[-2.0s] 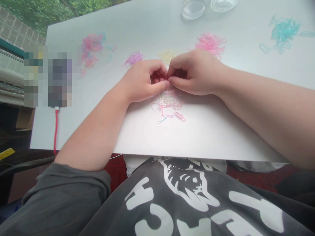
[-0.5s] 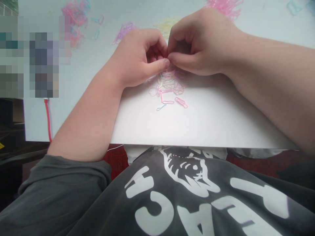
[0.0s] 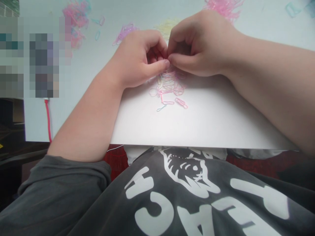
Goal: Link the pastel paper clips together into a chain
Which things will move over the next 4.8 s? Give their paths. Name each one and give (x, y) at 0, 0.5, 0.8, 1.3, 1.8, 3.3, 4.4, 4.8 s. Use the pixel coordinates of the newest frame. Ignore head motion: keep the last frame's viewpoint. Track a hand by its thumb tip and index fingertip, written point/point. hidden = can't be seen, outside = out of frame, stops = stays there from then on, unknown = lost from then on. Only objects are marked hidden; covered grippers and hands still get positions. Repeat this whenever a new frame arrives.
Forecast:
right hand: (175, 59)/(172, 60) (176, 59)/(173, 60) (176, 58)/(173, 60) (176, 59)/(174, 60) (177, 59)/(173, 59) (176, 57)/(168, 55) stops

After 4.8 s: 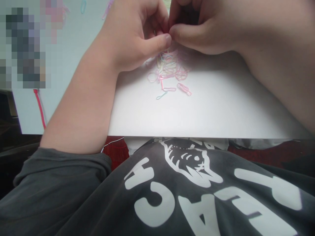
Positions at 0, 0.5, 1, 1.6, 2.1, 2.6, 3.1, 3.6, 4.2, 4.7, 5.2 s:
left hand: (165, 44)/(169, 40) (167, 43)/(169, 39) (163, 47)/(169, 40) (168, 43)/(166, 40) (167, 47)/(164, 42) (165, 44)/(164, 44) (163, 43)/(164, 45) stops
right hand: (177, 27)/(170, 28) (176, 29)/(172, 30) (177, 29)/(170, 30) (177, 33)/(176, 37) (175, 34)/(175, 40) (177, 36)/(175, 41) stops

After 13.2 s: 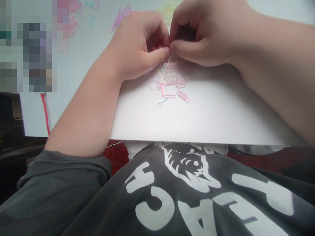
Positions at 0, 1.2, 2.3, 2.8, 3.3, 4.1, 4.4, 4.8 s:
right hand: (180, 47)/(173, 48) (178, 47)/(175, 51) (177, 48)/(174, 53) (177, 50)/(175, 53) stops

